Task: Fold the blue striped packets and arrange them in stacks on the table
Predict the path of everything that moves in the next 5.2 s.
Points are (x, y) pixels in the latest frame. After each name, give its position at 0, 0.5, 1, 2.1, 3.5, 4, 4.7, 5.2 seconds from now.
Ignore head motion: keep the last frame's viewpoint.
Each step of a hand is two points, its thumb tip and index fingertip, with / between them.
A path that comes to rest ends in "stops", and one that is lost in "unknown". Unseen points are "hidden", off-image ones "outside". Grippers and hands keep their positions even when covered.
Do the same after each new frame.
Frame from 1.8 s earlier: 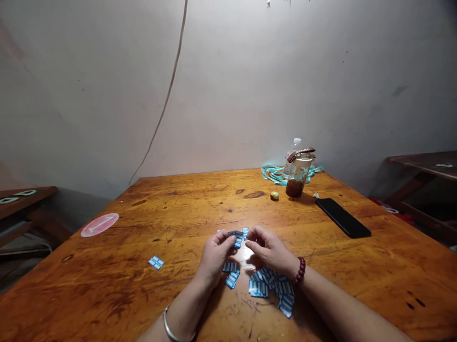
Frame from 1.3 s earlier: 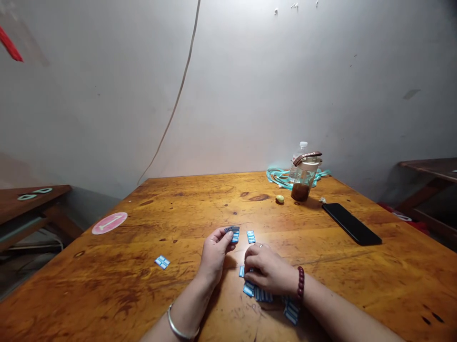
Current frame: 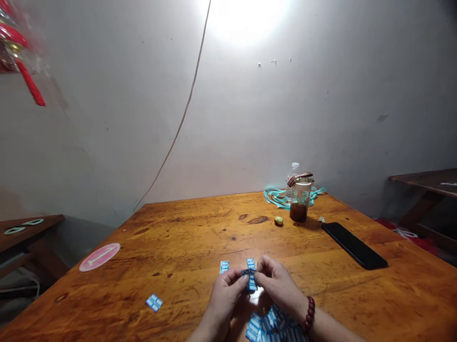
left hand: (250, 274)/(253, 278) (250, 276)/(251, 279) (246, 272)/(250, 277) (245, 271)/(251, 276) (248, 274)/(249, 278) (243, 269)/(250, 276) (244, 270)/(255, 278) (246, 271)/(257, 279)
right hand: (258, 275)/(261, 277) (254, 276)/(255, 278) (254, 274)/(257, 276) (252, 275)/(257, 276) (252, 275)/(246, 262) (253, 272)/(251, 279) stops

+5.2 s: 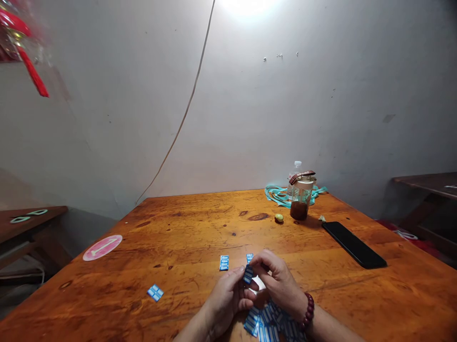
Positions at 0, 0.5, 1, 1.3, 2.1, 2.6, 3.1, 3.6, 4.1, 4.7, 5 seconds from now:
stack of blue striped packets: (248, 275) (248, 276) (251, 273) (254, 274) (248, 273) (267, 262) (271, 257) stops
left hand: (246, 265)/(256, 274) (247, 268)/(255, 275) (249, 267)/(255, 273) (251, 270)/(255, 274) (249, 270)/(251, 272) (254, 278)/(253, 271) (248, 269)/(248, 264) (256, 290)/(259, 283) (258, 308)/(262, 305) (259, 289)/(263, 288) (253, 281)/(253, 288)
right hand: (256, 263)/(252, 271) (254, 267)/(251, 269) (255, 263)/(255, 267) (255, 264)/(255, 268) (253, 275)/(248, 263) (271, 256)/(271, 260) (276, 250)/(274, 254) (276, 262)/(274, 258) (277, 302)/(274, 300) (262, 276)/(264, 278) (263, 277)/(264, 276)

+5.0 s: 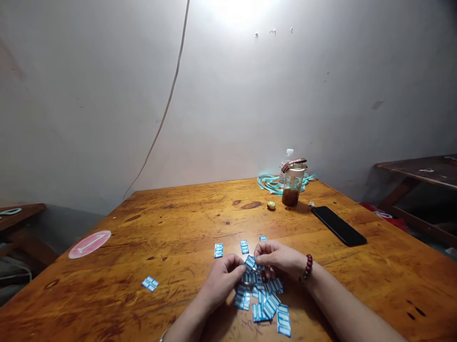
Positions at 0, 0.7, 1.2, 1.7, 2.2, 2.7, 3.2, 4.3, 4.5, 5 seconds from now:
stack of blue striped packets: (251, 263) (250, 258) (247, 258) (243, 265) (243, 260) (241, 259) (239, 253) (239, 260) (242, 258) (236, 255)
left hand: (246, 266)/(246, 272) (244, 264)/(242, 276) (241, 257)/(241, 265) (240, 251)/(242, 258) (241, 255)/(245, 256) (239, 251)/(239, 254) (238, 252)/(239, 253) (239, 253)/(238, 255) (243, 255)/(241, 257) (239, 253)/(237, 254)
right hand: (256, 261)/(257, 261) (254, 258)/(252, 249) (251, 250)/(252, 250) (245, 265)/(247, 263) (246, 255)/(248, 266) (244, 256)/(252, 274) (252, 253)/(253, 261) (248, 260)/(250, 263) (250, 256)/(251, 261) (256, 272)/(252, 264)

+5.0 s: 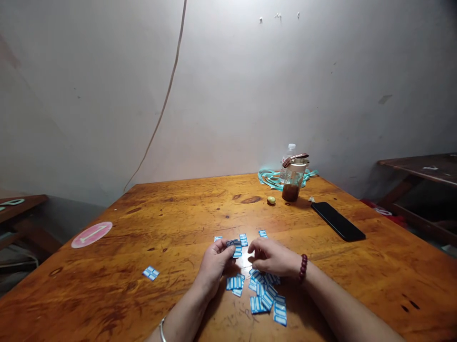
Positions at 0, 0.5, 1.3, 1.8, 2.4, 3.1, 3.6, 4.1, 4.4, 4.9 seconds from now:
stack of blue striped packets: (235, 248) (236, 250) (242, 253) (240, 252) (242, 254) (241, 254) (240, 256) (240, 253) (242, 248) (242, 249)
right hand: (254, 265)/(250, 257) (253, 259)/(254, 257) (249, 253)/(250, 249) (248, 253)/(249, 248) (244, 254)/(247, 250) (243, 250)/(249, 249) (246, 254)/(241, 248) (246, 247)/(246, 248) stops

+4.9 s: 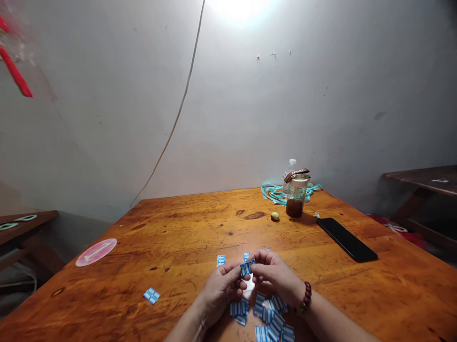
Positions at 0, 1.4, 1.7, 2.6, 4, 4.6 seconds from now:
stack of blue striped packets: (246, 269) (256, 256) (238, 281) (216, 307) stops
loose pile of blue striped packets: (268, 317) hidden (270, 331) (262, 335) (275, 336) outside
right hand: (250, 269)/(250, 264) (260, 252)/(263, 254) (243, 277)/(243, 277) (238, 289)/(233, 284) (285, 311)/(282, 308) (263, 299)/(259, 303)

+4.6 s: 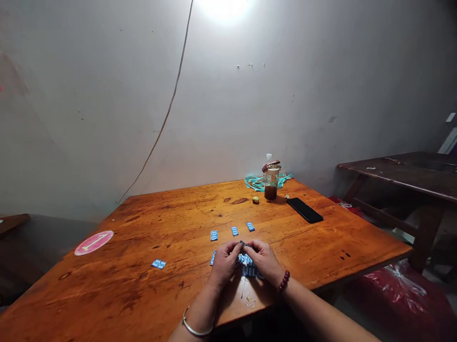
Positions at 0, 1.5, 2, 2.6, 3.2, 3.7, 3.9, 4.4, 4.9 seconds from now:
stack of blue striped packets: (242, 247) (225, 241) (226, 241) (229, 242) stops
left hand: (242, 244)/(247, 249) (225, 237)/(225, 235) (225, 237)/(226, 235) (229, 236)/(229, 239) (232, 239)/(234, 240) stops
right hand: (245, 246)/(243, 252) (247, 263)/(240, 256) (242, 248)/(241, 249) (231, 243)/(235, 243) (232, 240)/(238, 241) (240, 237)/(241, 238) (255, 274)/(248, 259) (252, 270)/(246, 258) (243, 254)/(244, 257)

